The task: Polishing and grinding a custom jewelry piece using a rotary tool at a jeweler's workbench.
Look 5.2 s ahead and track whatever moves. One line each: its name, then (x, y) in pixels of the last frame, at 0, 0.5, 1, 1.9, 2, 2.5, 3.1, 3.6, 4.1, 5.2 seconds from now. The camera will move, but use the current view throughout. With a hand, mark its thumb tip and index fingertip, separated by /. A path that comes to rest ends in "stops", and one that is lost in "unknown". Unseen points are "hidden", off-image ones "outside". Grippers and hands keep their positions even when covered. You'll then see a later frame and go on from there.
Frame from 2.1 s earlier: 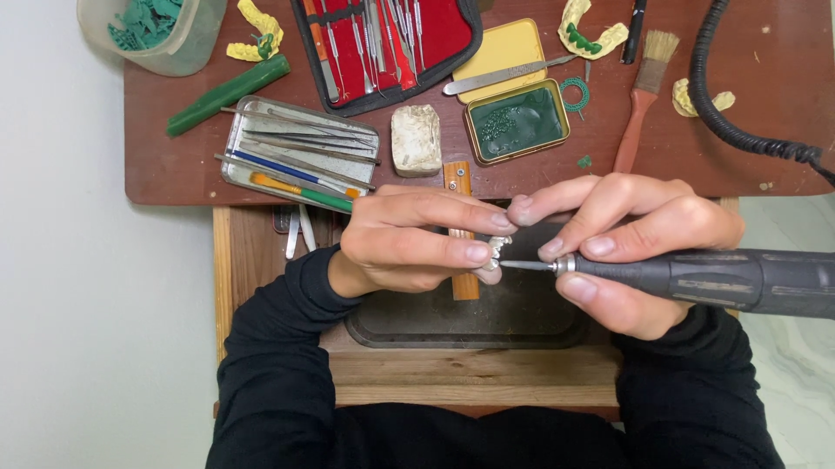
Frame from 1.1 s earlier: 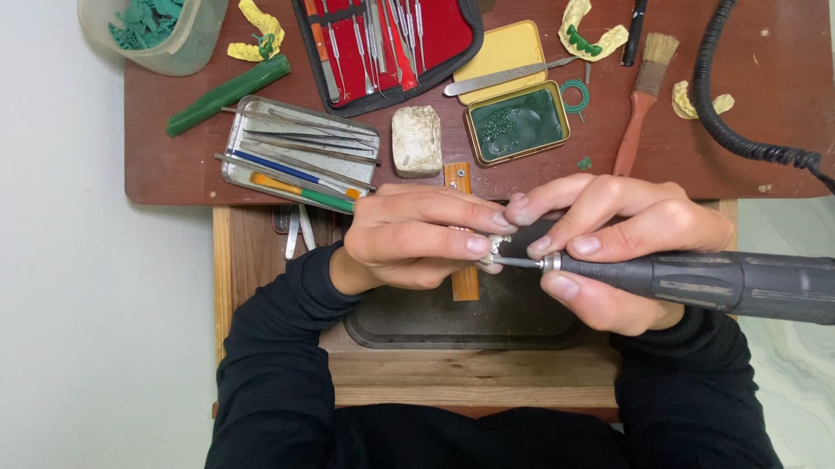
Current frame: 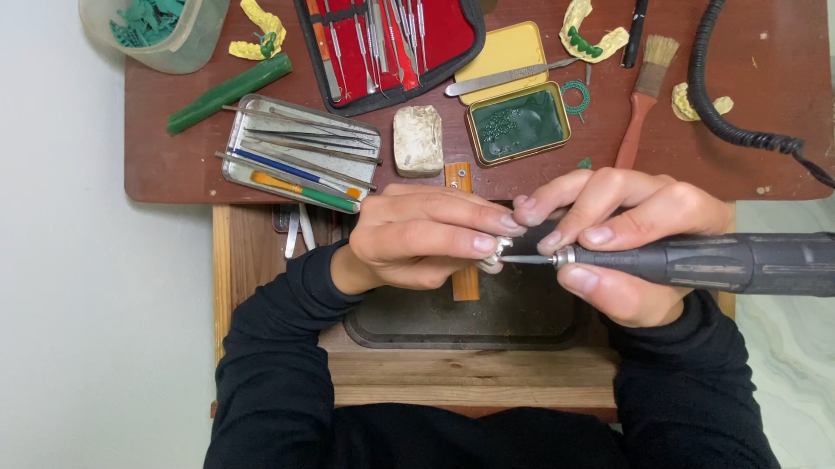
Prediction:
black rotary tool: (698, 262) (692, 274) (690, 275) (690, 275) (690, 274) (699, 270) (701, 270) (697, 274) (698, 272) (689, 278)
right hand: (568, 277)/(608, 242) (557, 279)/(594, 252) (554, 282)/(592, 255) (549, 280)/(591, 253) (551, 280)/(592, 252) (569, 284)/(605, 255) (571, 283)/(606, 257) (562, 288)/(601, 258) (567, 282)/(608, 253) (553, 283)/(589, 253)

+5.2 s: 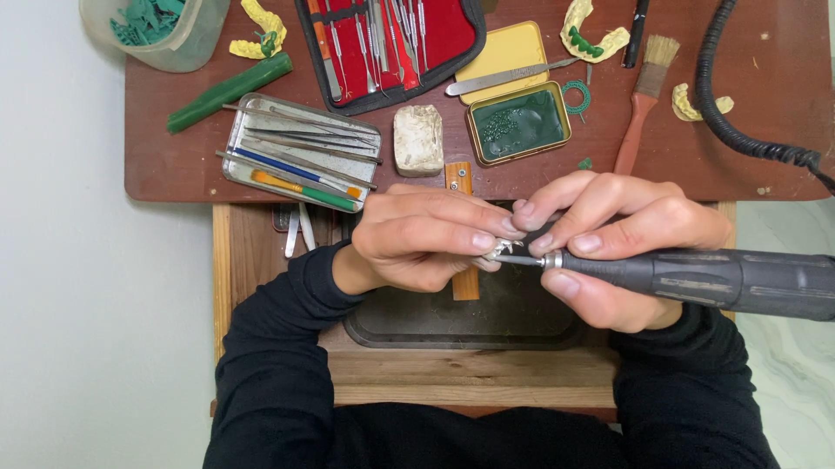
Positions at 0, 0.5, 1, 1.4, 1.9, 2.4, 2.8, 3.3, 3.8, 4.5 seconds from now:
black rotary tool: (689, 278) (688, 271) (685, 273) (683, 274) (683, 276) (685, 275) (682, 281) (681, 289) (682, 304) (683, 290)
right hand: (553, 283)/(589, 253) (551, 274)/(591, 246) (547, 274)/(585, 244) (542, 277)/(585, 246) (541, 280)/(581, 248) (544, 278)/(585, 247) (540, 283)/(585, 250) stops

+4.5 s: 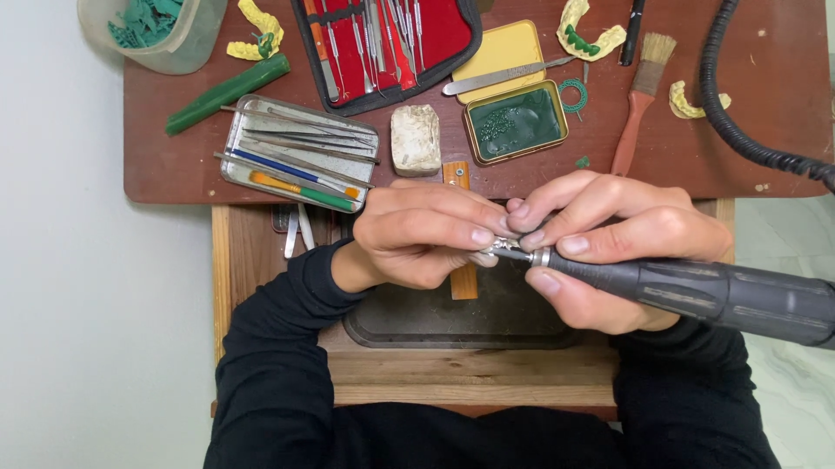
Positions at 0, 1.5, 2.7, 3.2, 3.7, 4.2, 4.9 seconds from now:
right hand: (537, 285)/(586, 254) (531, 283)/(582, 251) (546, 283)/(593, 254) (545, 288)/(587, 258) (564, 289)/(603, 256) (552, 286)/(597, 261) (547, 293)/(591, 269)

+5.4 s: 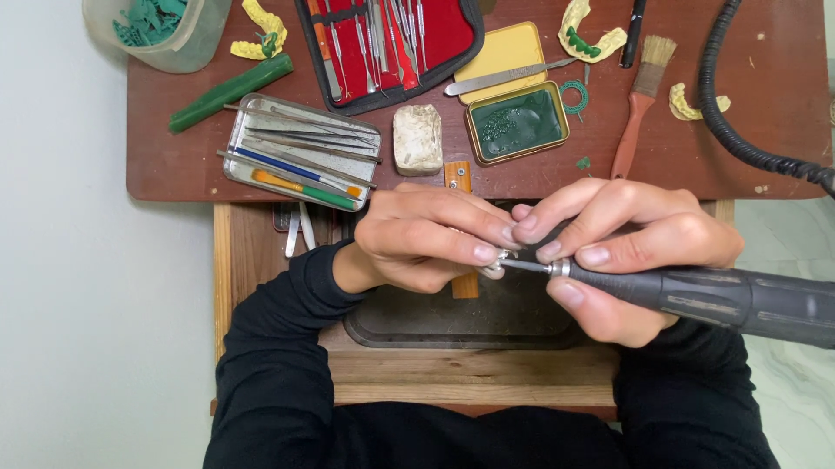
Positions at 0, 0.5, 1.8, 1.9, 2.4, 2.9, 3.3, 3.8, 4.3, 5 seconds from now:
black rotary tool: (694, 293) (707, 293) (700, 334) (698, 336) (698, 338) (696, 363) (692, 361) (686, 355) (703, 314) (702, 279)
silver teeth grill jewelry piece: (502, 258) (498, 248) (489, 249) (489, 249) (479, 254) (495, 257) (499, 260) (500, 262) (494, 241) (485, 232)
left hand: (499, 259)/(487, 254) (496, 269)/(476, 257) (480, 264)/(460, 235) (482, 264)/(461, 236) (474, 264)/(464, 225) (489, 269)/(478, 243) (494, 270)/(477, 248) (495, 269)/(481, 249) (491, 234)/(488, 212) (494, 227)/(488, 222)
right hand: (555, 287)/(601, 262) (583, 297)/(626, 266) (568, 336)/(621, 306) (568, 340)/(617, 309) (569, 338)/(614, 309) (553, 315)/(603, 295) (540, 303)/(593, 290) (531, 294)/(582, 280) (579, 289)/(627, 266) (572, 277)/(622, 240)

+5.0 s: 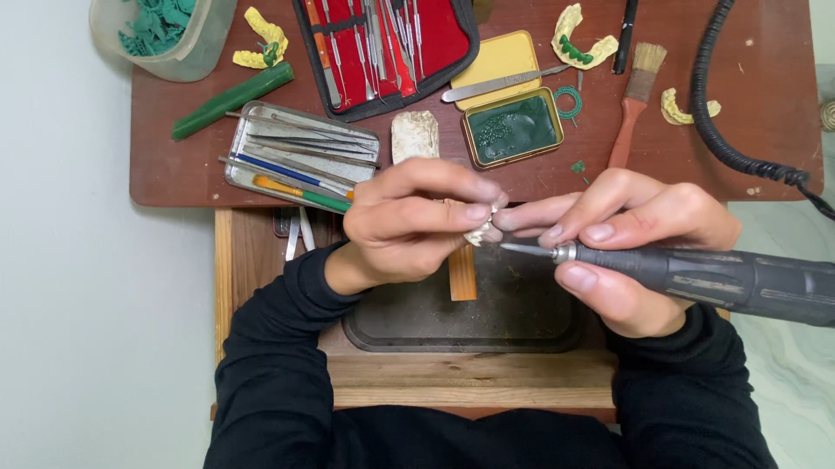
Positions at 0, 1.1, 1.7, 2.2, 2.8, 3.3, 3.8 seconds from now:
black rotary tool: (697, 276) (679, 314) (677, 296) (677, 294) (698, 299) (686, 277) (666, 231)
silver teeth grill jewelry piece: (481, 231) (495, 232) (496, 238) (494, 244) (491, 228) (478, 187) (436, 195)
left hand: (491, 226)/(484, 221) (482, 254)/(478, 251) (484, 261)/(478, 257) (484, 262)/(479, 260) (476, 252)/(467, 250) (483, 219)/(463, 173) (427, 208)/(429, 174)
right hand: (569, 275)/(617, 238) (532, 259)/(575, 243) (534, 266)/(570, 250) (541, 274)/(576, 253) (570, 274)/(620, 250) (538, 238)/(579, 218) (506, 208)/(532, 188)

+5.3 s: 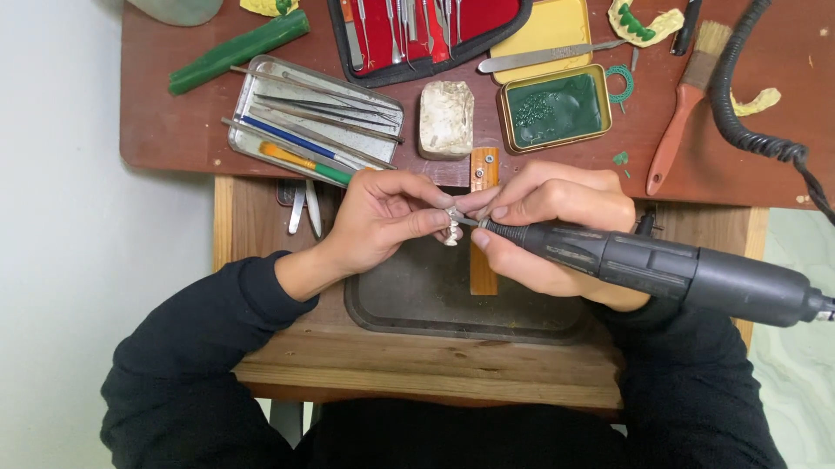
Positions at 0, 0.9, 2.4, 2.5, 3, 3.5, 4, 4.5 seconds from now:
black rotary tool: (647, 266) (644, 251) (654, 228) (656, 226) (652, 222) (654, 219) (668, 237) (661, 269)
left hand: (440, 222)/(444, 207) (440, 223)/(443, 211) (439, 225)/(445, 212) (439, 227)/(446, 213) (440, 226)/(446, 213) (440, 228)/(446, 214) (446, 231)/(447, 207) (446, 240)/(442, 216)
right hand: (481, 236)/(518, 232) (481, 239)/(514, 234) (483, 237)/(514, 230) (485, 235)/(517, 232) (484, 233)/(515, 232) (485, 235)/(517, 232) (507, 233)/(536, 221) (491, 244)/(523, 236)

